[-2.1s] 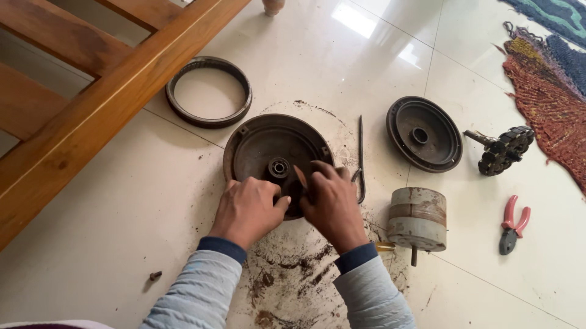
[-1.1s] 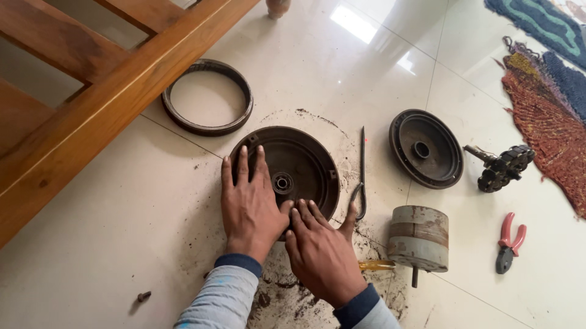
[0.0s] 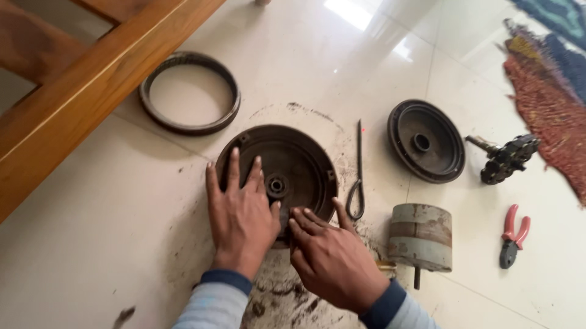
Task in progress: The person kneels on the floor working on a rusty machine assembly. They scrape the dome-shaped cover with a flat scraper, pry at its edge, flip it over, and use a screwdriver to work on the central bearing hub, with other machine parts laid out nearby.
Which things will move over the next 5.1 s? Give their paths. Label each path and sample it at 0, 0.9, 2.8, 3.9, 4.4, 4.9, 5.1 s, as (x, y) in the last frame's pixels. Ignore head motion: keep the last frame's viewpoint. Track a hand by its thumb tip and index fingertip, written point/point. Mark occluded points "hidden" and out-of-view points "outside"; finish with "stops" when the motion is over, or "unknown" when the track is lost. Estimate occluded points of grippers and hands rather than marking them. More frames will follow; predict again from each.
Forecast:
flat reddish-brown sandpaper scraper: hidden (297, 183) hidden (301, 190) (297, 207) (304, 181) (302, 178)
left hand: (279, 202)/(261, 166) (276, 214)/(260, 183) (262, 203)/(252, 191) (282, 210)/(263, 197) (270, 213)/(257, 210) stops
right hand: (293, 247)/(291, 216) (296, 213)/(294, 191) (235, 188)/(246, 142) (296, 219)/(299, 200) (290, 233)/(296, 212) (292, 216)/(304, 183) (304, 205)/(307, 178)

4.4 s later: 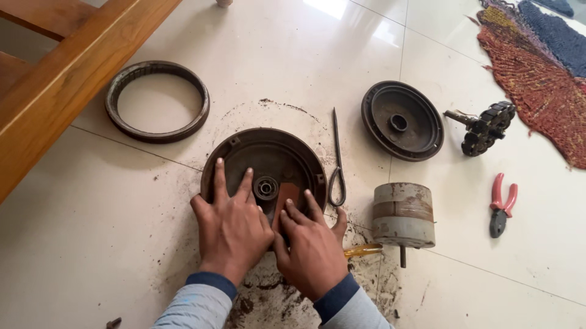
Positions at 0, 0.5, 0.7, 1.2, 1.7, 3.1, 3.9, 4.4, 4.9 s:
flat reddish-brown sandpaper scraper: (286, 203) (288, 176) (285, 173) (308, 175) (288, 173) (301, 170) (293, 193) (284, 215) (284, 175)
left hand: (256, 212)/(245, 210) (256, 212)/(247, 206) (257, 210)/(247, 207) (260, 212)/(246, 197) (260, 215)/(248, 183) (266, 211)/(249, 200) (264, 210)/(251, 205) (258, 211)/(248, 197) (259, 211)/(249, 181)
right hand: (281, 230)/(286, 208) (280, 212)/(288, 178) (290, 200)/(290, 173) (304, 183)/(312, 165) (292, 186)/(294, 170) (302, 179)/(298, 159) (294, 197)/(284, 184) (286, 204)/(272, 193) (292, 189)/(290, 164)

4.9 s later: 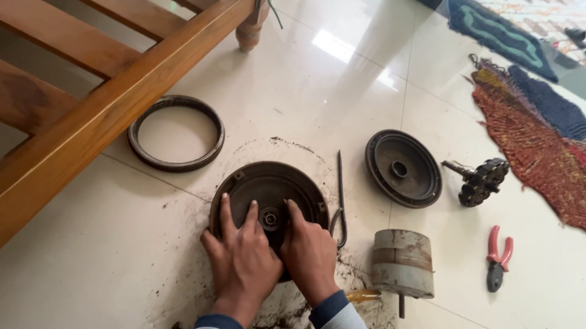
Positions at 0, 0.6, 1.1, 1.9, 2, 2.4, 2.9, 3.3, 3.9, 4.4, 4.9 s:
flat reddish-brown sandpaper scraper: (287, 210) (289, 223) (286, 225) (286, 211) (283, 247) (287, 240) (291, 253) (289, 214) (293, 232) (302, 217) (298, 225)
left hand: (260, 245)/(253, 214) (256, 249)/(252, 217) (257, 240)/(253, 213) (256, 245)/(254, 217) (255, 244)/(253, 214) (266, 240)/(256, 228) (263, 238)/(259, 233) (262, 237)/(257, 218) stops
right hand: (295, 225)/(295, 200) (290, 221)/(284, 209) (288, 225)/(280, 221) (294, 219)/(291, 211) (288, 237)/(276, 233) (293, 231)/(282, 230) (295, 233)/(286, 230) (304, 218)/(297, 202) (299, 231)/(286, 222) (311, 211)/(311, 195) (297, 223)/(291, 212)

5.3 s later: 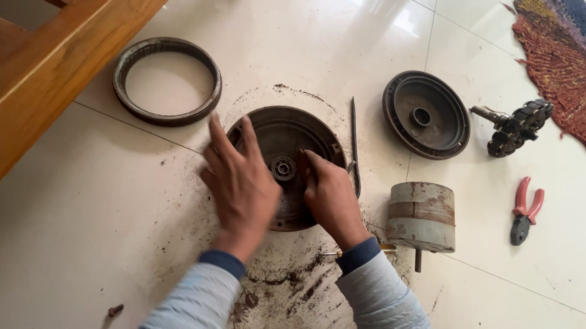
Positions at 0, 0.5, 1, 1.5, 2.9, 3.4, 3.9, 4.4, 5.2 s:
large rusty dome cover with bearing hub: (284, 168) (281, 170) (288, 175) (289, 173) (293, 177) (292, 177) (290, 176) (289, 178) (292, 182)
flat reddish-brown sandpaper scraper: (303, 165) (305, 165) (308, 184) (307, 167) (291, 202) (340, 169) (318, 176) (303, 192) (307, 181)
left hand: (253, 165)/(235, 119) (242, 176)/(226, 166) (251, 152)/(231, 160) (247, 167)/(233, 175) (252, 170)/(238, 175) (250, 166)/(232, 162) (248, 170)/(232, 169) (262, 208)/(248, 212) (273, 216)/(264, 232)
right hand: (309, 167)/(306, 147) (308, 167)/(316, 167) (303, 175)/(310, 179) (310, 170)/(317, 176) (310, 189)/(308, 189) (356, 156)/(333, 166) (322, 170)/(332, 169) (305, 178)/(319, 170) (309, 182)/(312, 177)

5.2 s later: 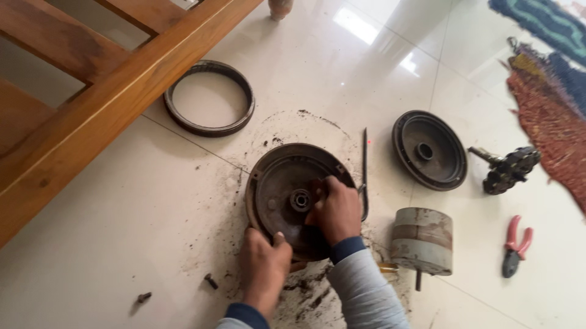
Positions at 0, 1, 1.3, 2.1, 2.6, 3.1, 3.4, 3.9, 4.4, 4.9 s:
large rusty dome cover with bearing hub: (301, 201) (300, 202) (300, 205) (306, 207) (307, 208) (310, 212) (313, 211) (322, 205) (329, 210) (328, 207)
flat reddish-brown sandpaper scraper: (316, 201) (310, 198) (308, 186) (313, 234) (323, 186) (324, 224) (325, 201) (329, 229) (339, 215) (339, 200)
left hand: (281, 231)/(271, 246) (277, 235)/(265, 248) (280, 236)/(266, 251) (283, 237)/(270, 250) (286, 240)/(274, 250) (287, 246)/(277, 257) (292, 246)/(281, 258) (302, 240)/(295, 251) (309, 243)/(301, 255) (309, 240)/(300, 250)
right hand: (318, 202)/(321, 198) (311, 191)/(314, 193) (312, 190)/(314, 192) (319, 200)/(323, 199) (321, 192)/(324, 195) (323, 201)/(327, 203) (328, 197)/(331, 197) (334, 200)/(336, 199) (340, 201)/(340, 204) (343, 201)/(345, 202)

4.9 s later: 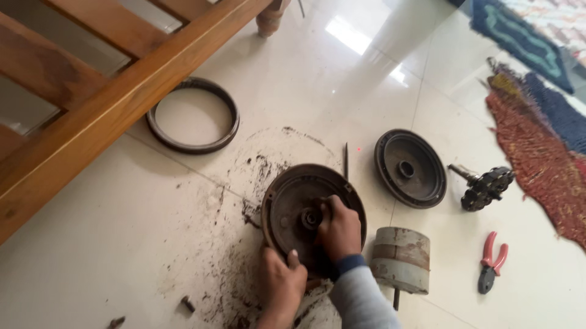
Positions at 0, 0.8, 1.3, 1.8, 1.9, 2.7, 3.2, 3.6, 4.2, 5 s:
large rusty dome cover with bearing hub: (313, 220) (315, 223) (315, 222) (314, 221) (314, 221) (312, 222) (293, 204) stops
flat reddish-brown sandpaper scraper: (323, 215) (331, 229) (327, 228) (324, 229) (322, 232) (334, 226) (309, 202) stops
small yellow-handled screwdriver: (364, 287) (364, 287) (364, 287) (364, 287) (362, 288) (345, 291) (336, 293) (313, 238) (327, 232) (317, 225)
left hand: (294, 254)/(285, 264) (274, 213)/(262, 222) (274, 214)/(264, 224) (273, 215)/(264, 225) (272, 216)/(264, 226) (271, 216)/(260, 227) (251, 202)/(242, 210) (260, 211)/(238, 200) (254, 211)/(234, 192) (255, 209)/(234, 194)
right hand: (328, 215)/(329, 217) (334, 233)/(335, 229) (329, 233)/(324, 227) (329, 233)/(324, 227) (325, 233)/(320, 228) (331, 234)/(337, 212) (337, 301)/(333, 283) (311, 248)/(305, 245) (313, 234)/(316, 213) (317, 223)/(317, 221)

